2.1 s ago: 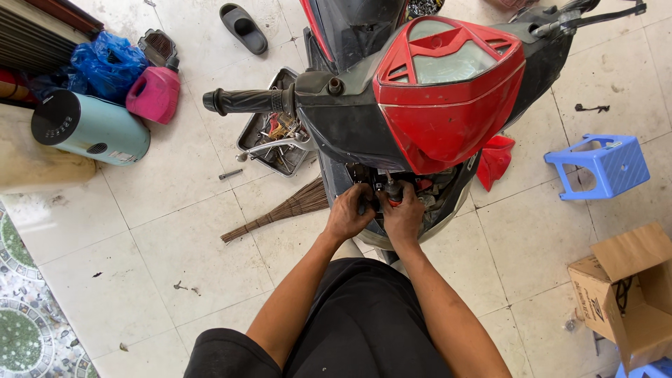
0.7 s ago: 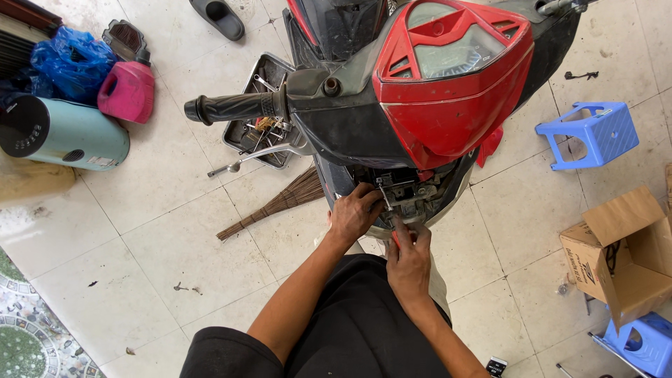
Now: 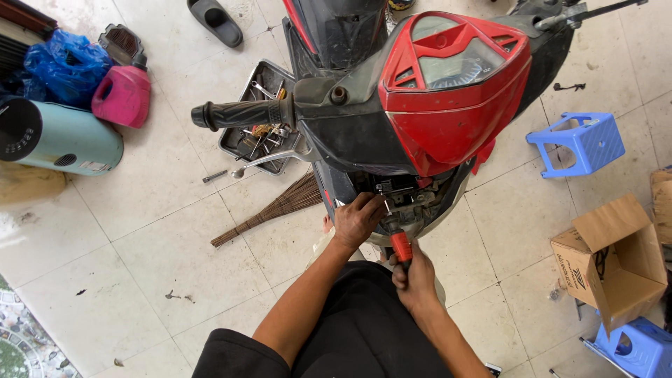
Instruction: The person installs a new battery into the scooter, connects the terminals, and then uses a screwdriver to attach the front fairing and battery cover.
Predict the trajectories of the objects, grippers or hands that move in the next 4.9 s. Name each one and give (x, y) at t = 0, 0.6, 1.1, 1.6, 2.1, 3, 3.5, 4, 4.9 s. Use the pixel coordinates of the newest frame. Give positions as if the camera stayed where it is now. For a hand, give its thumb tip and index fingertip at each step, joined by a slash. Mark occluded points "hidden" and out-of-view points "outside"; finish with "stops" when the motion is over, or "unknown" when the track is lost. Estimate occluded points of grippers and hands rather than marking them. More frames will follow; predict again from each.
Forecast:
red and black screwdriver: (398, 238) (399, 237) (396, 236) (431, 230) (427, 230) (438, 229) stops
left hand: (385, 206)/(386, 201) (386, 205)/(387, 199) (385, 207)/(389, 198) (423, 210)/(419, 195) (422, 208)/(415, 189) (430, 211)/(426, 191) (430, 208)/(422, 188) (432, 205)/(421, 194) (424, 205)/(428, 197)
right hand: (420, 244)/(400, 251) (404, 256)/(411, 246) (413, 238)/(395, 248) (428, 241)/(424, 240) (423, 243)/(433, 231) (432, 239)/(440, 225) (431, 238)/(445, 219) (447, 240)/(433, 241) (451, 241)/(435, 242)

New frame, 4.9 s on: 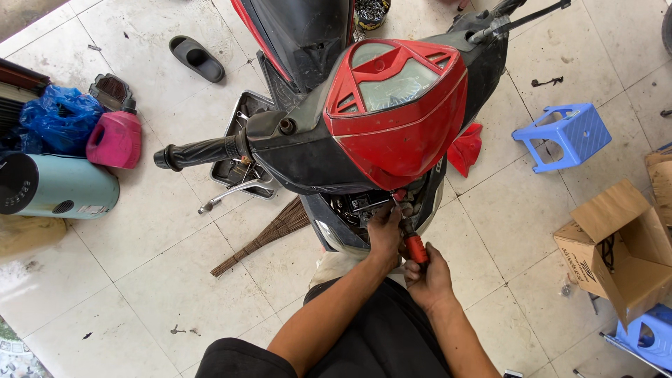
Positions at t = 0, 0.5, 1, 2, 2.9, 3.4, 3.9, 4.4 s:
red and black screwdriver: (412, 237) (410, 235) (411, 240) (413, 247) (424, 244) (449, 244) (453, 250) (431, 246)
left hand: (398, 213)/(401, 205) (414, 202)/(404, 203) (414, 202)/(407, 206) (421, 204)/(412, 211) (404, 207)/(402, 204) (412, 212)/(407, 202) (417, 211)/(411, 204) (398, 221)/(397, 220)
right hand: (427, 246)/(413, 248) (421, 244)/(422, 238) (424, 244)/(415, 245) (423, 245)/(415, 243) (439, 247)/(423, 245) (464, 248)/(447, 246) (468, 251)/(450, 249) (444, 258)/(435, 242)

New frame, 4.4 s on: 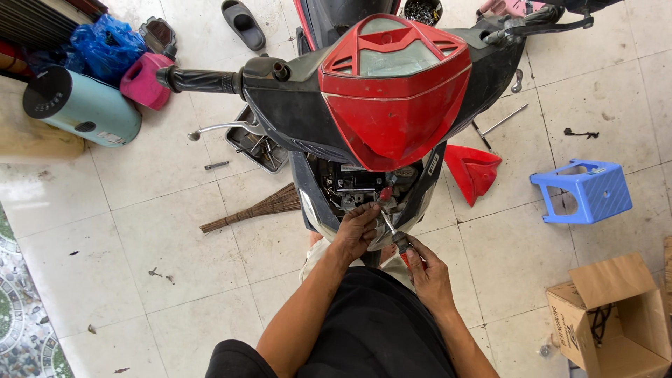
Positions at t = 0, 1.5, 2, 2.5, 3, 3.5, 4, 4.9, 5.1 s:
red and black screwdriver: (401, 243) (390, 219) (385, 221) (384, 233) (386, 230) (387, 231) (389, 237) (410, 277) (410, 278)
left hand: (378, 212)/(378, 211) (387, 199)/(383, 195) (384, 200)/(383, 203) (386, 199)/(389, 208) (392, 222)/(385, 224) (393, 218)/(390, 225) (355, 195)/(359, 176) (361, 189)/(360, 163) (357, 188)/(353, 167)
right hand: (409, 256)/(407, 241) (385, 244)/(393, 221) (382, 238)/(391, 220) (400, 244)/(389, 238) (380, 247)/(404, 234) (406, 241)/(392, 237) (407, 244)/(384, 247) (423, 289)/(402, 284) (423, 290)/(403, 284)

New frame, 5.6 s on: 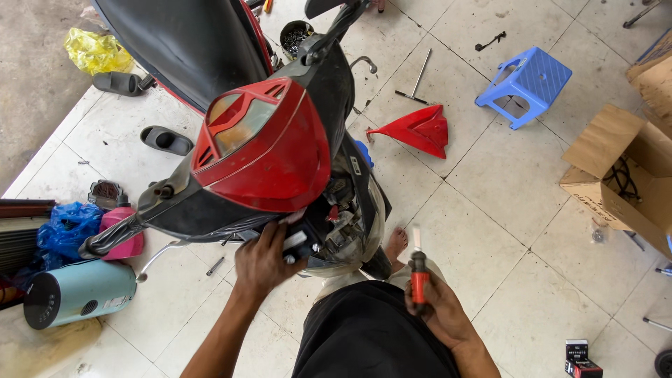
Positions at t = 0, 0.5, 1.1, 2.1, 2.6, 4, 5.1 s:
red and black screwdriver: (418, 270) (483, 202) (574, 156) (556, 102) (538, 125) (479, 277) (525, 112)
black scooter battery: (300, 242) (421, 249) (527, 193) (547, 69) stops
red plastic fairing panel: (419, 129) (419, 129) (419, 129) (419, 129) (440, 121) (425, 266) (481, 134)
left hand: (311, 255)/(289, 231) (433, 254)/(409, 245) (550, 169)/(528, 165) (427, 144)/(425, 153) (442, 123)/(440, 128) (391, 294)/(388, 282) (431, 219)/(434, 215)
right hand: (424, 288)/(411, 280) (471, 212)/(457, 208) (569, 179)/(563, 175) (484, 138)/(482, 144) (535, 128)/(533, 129) (479, 286)/(449, 277) (511, 119)/(520, 128)

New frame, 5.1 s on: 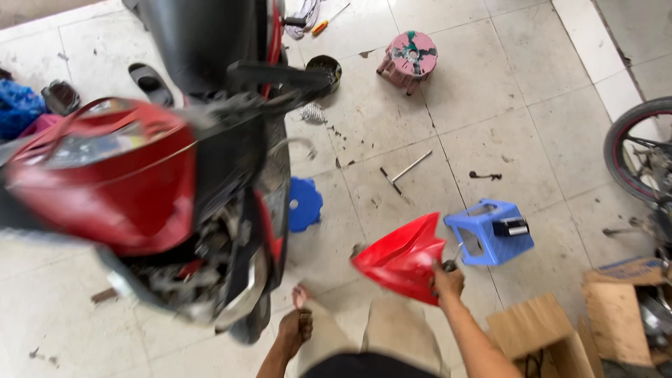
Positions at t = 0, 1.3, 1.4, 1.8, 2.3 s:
red and black screwdriver: (449, 266) hidden hidden outside outside
left hand: (305, 316)/(310, 314) (524, 60)/(517, 57) (552, 26)/(544, 36) outside outside

